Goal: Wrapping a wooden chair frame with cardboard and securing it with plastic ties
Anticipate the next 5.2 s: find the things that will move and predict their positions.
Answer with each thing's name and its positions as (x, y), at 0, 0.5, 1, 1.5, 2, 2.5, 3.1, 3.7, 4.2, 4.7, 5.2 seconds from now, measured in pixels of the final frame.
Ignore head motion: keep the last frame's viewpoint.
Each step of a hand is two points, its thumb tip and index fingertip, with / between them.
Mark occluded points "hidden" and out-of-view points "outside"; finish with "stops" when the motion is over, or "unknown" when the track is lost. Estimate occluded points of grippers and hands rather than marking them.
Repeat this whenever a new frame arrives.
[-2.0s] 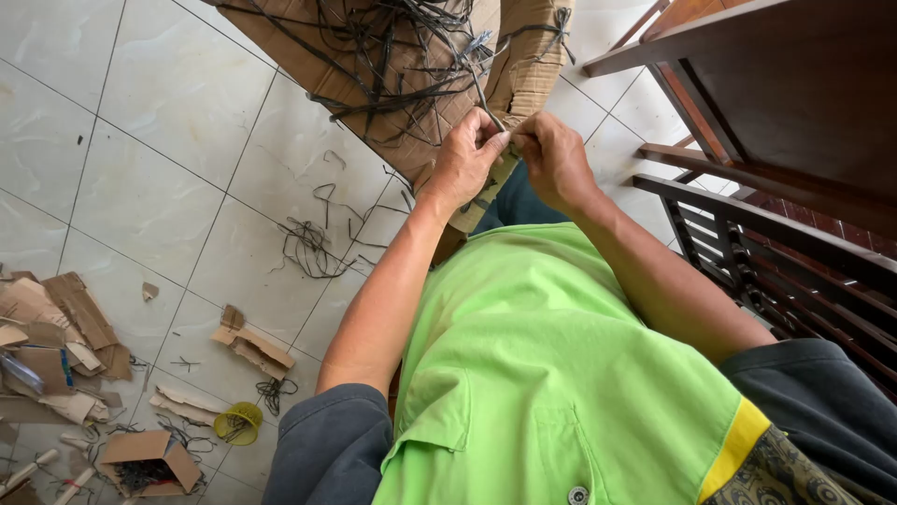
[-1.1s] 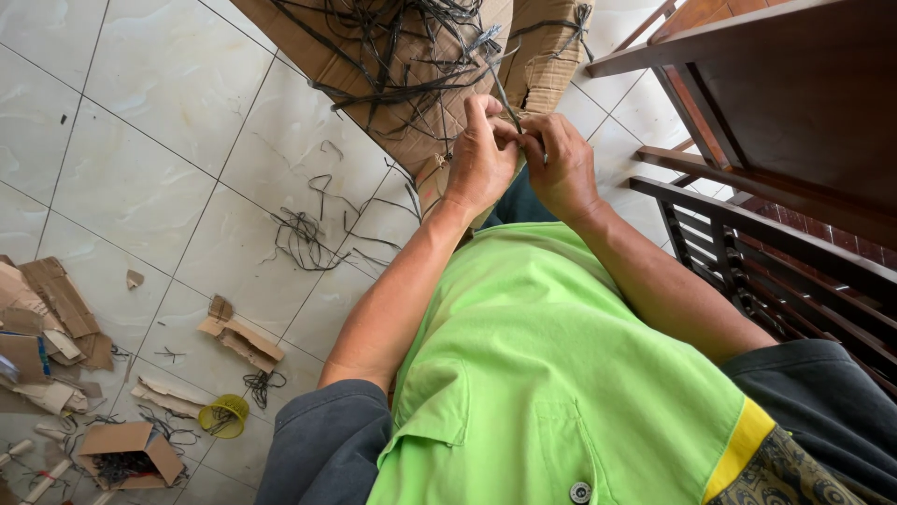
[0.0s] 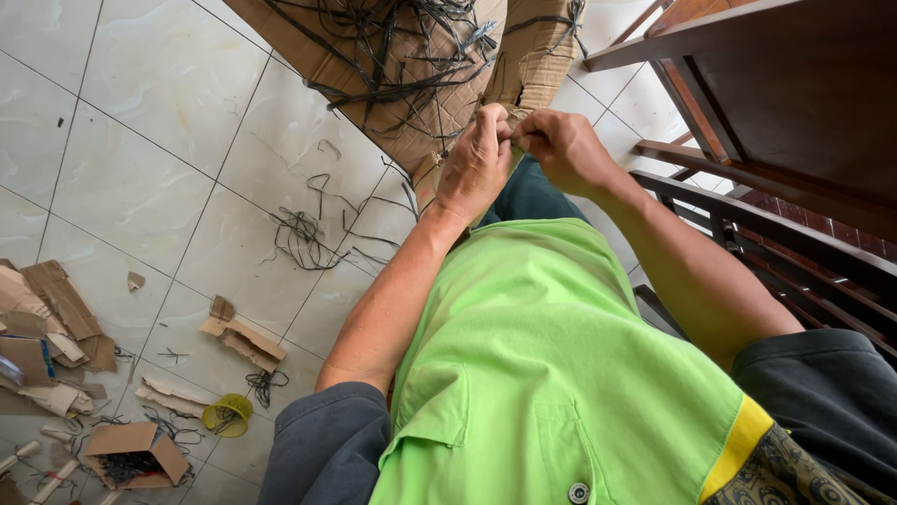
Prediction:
black plastic tie: (513, 136) (513, 135) (518, 132) (481, 130) stops
black plastic tie: hidden hidden hidden hidden hidden hidden hidden (296, 85) (336, 55) outside outside
left hand: (504, 144)/(504, 118) (517, 148)/(511, 139) (500, 144)/(496, 153) (460, 150)/(456, 138) (405, 279)/(399, 285) (416, 299)/(413, 298) (266, 307)/(274, 303) (254, 292)/(261, 290) (161, 171)/(173, 174) (115, 15)/outside outside
right hand: (518, 143)/(517, 141) (520, 137)/(521, 145) (526, 139)/(526, 140) (573, 124)/(573, 115) (479, 125)/(485, 97) (480, 126)/(484, 103) (469, 125)/(478, 85) (348, 87)/(345, 76) (331, 87)/(342, 77) (255, 34)/(260, 30) (130, 13)/outside

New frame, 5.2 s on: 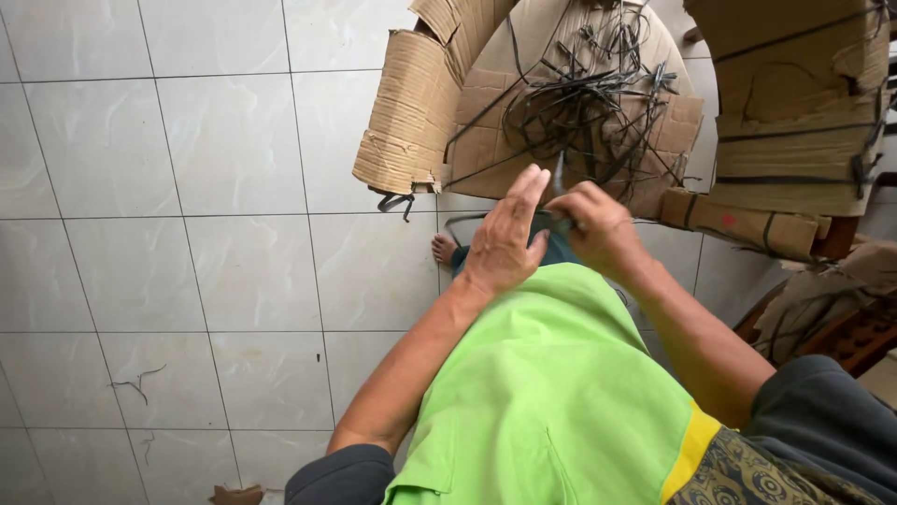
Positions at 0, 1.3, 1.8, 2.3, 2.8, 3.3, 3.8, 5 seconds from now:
black plastic tie: (558, 189) (558, 212) (545, 138) (476, 162) (427, 138) (377, 107) (327, 26) (370, 35)
left hand: (545, 231)/(548, 171) (406, 278)/(403, 279) (363, 241)/(364, 252) (342, 165)/(349, 165) (424, 105)/(425, 106) (267, 91)/(283, 101) outside/(318, 6) (384, 47)/(383, 23)
right hand: (569, 222)/(548, 206) (750, 96)/(795, 82) (744, 10)/(725, 4) (566, 76)/(562, 76) (426, 130)/(429, 136) (509, 134)/(505, 136) (418, 61)/(410, 48) (366, 28)/(361, 17)

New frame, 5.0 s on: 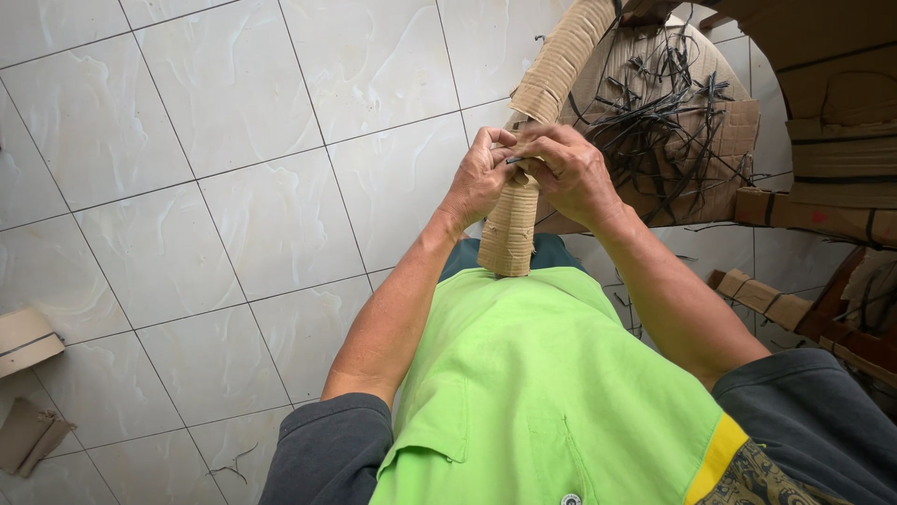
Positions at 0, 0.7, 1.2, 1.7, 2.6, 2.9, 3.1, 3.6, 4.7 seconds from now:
black plastic tie: (513, 160) (511, 165) (507, 171) (532, 157) (492, 176) (530, 177) (528, 181) (548, 175) (509, 155)
left hand: (518, 163)/(514, 141) (505, 143)/(510, 150) (519, 174)/(522, 170) (510, 159)/(505, 177) (493, 182)/(489, 195) (487, 181)/(480, 192) (497, 174)/(496, 192) (530, 162)/(533, 177) (517, 153)/(511, 153)
right hand: (518, 160)/(516, 154) (526, 176)/(524, 168) (523, 167)/(524, 166) (583, 135)/(575, 131) (488, 148)/(488, 159) (632, 178)/(623, 190) (614, 190)/(604, 202) (603, 187)/(606, 198) (525, 158)/(528, 155)

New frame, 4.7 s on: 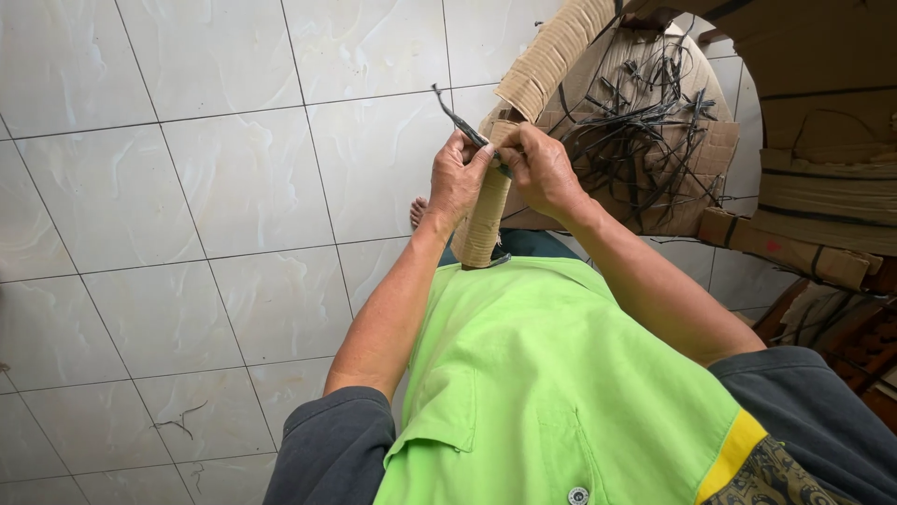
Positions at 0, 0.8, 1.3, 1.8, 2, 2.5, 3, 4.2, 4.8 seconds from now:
black plastic tie: (485, 146) (490, 146) (492, 156) (494, 163) (494, 164) (495, 162) (496, 156) (494, 172) (494, 172)
left hand: (493, 146)/(488, 144) (487, 164)/(482, 136) (497, 175)/(491, 162) (489, 172)/(491, 158) (494, 169)/(497, 164) (489, 169)/(494, 166) (493, 175)/(492, 172) (500, 211)/(477, 192) (493, 221)/(472, 205)
right hand: (501, 152)/(504, 149) (508, 162)/(506, 161) (497, 159)/(501, 169) (503, 165)/(504, 176) (506, 164)/(505, 169) (501, 160)/(501, 171) (502, 163)/(503, 165) (532, 153)/(537, 146) (490, 270)/(493, 220)

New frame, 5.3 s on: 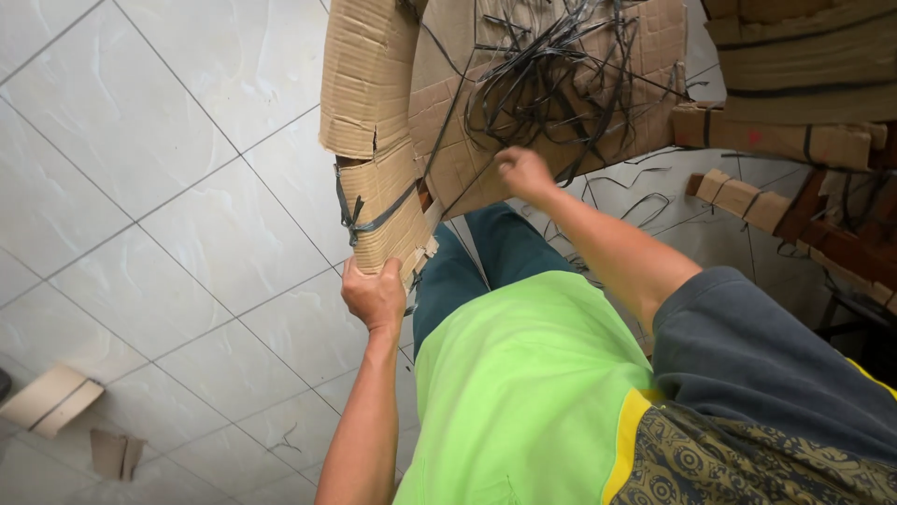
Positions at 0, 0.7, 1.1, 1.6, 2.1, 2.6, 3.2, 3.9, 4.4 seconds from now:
black plastic tie: hidden (453, 47) (592, 31) (402, 380) (379, 402) (409, 386) (430, 198) (360, 225) (335, 300)
left hand: (395, 265)/(375, 260) (397, 260)/(378, 262) (393, 268)/(375, 268) (365, 366)/(394, 328) (306, 381)/(349, 370) (375, 377)/(407, 360) (377, 233)/(387, 236) (333, 232)/(334, 234) (284, 323)/(288, 324)
right hand: (500, 169)/(495, 161) (463, 81)/(457, 74) (631, 55)/(607, 34) (436, 413)/(430, 404) (517, 372)/(511, 346) (429, 390)/(424, 397) (438, 204)/(437, 206) (436, 211)/(431, 208) (463, 291)/(447, 285)

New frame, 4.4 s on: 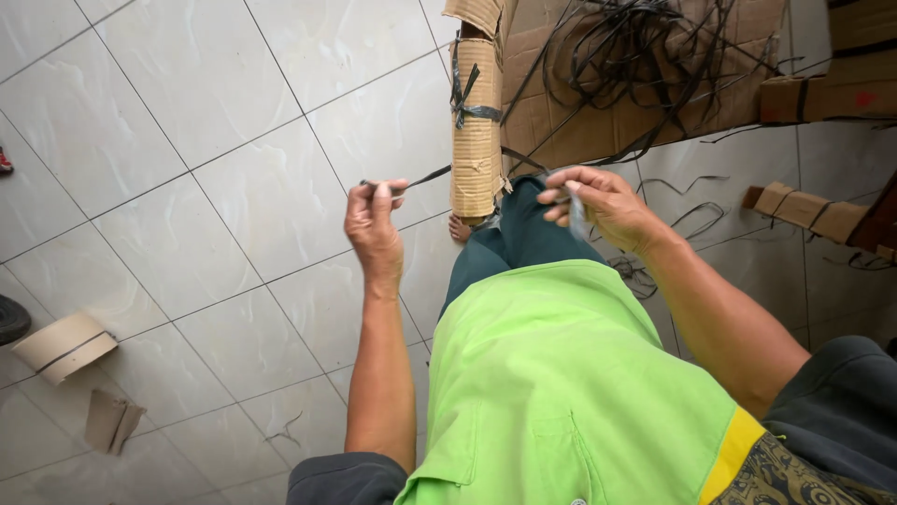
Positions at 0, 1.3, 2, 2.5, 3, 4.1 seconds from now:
black plastic tie: (437, 173) (459, 160) (460, 170) (467, 167) (481, 177) (454, 152)
left hand: (384, 184)/(388, 188) (447, 176)/(462, 150) (447, 175)/(447, 175) (442, 167)/(440, 178) (460, 154)/(470, 166) (463, 156)/(455, 154)
right hand: (567, 183)/(549, 180) (476, 162)/(474, 157) (464, 176)/(474, 177) (487, 158)/(496, 160) (513, 191)/(521, 197) (480, 162)/(479, 166)

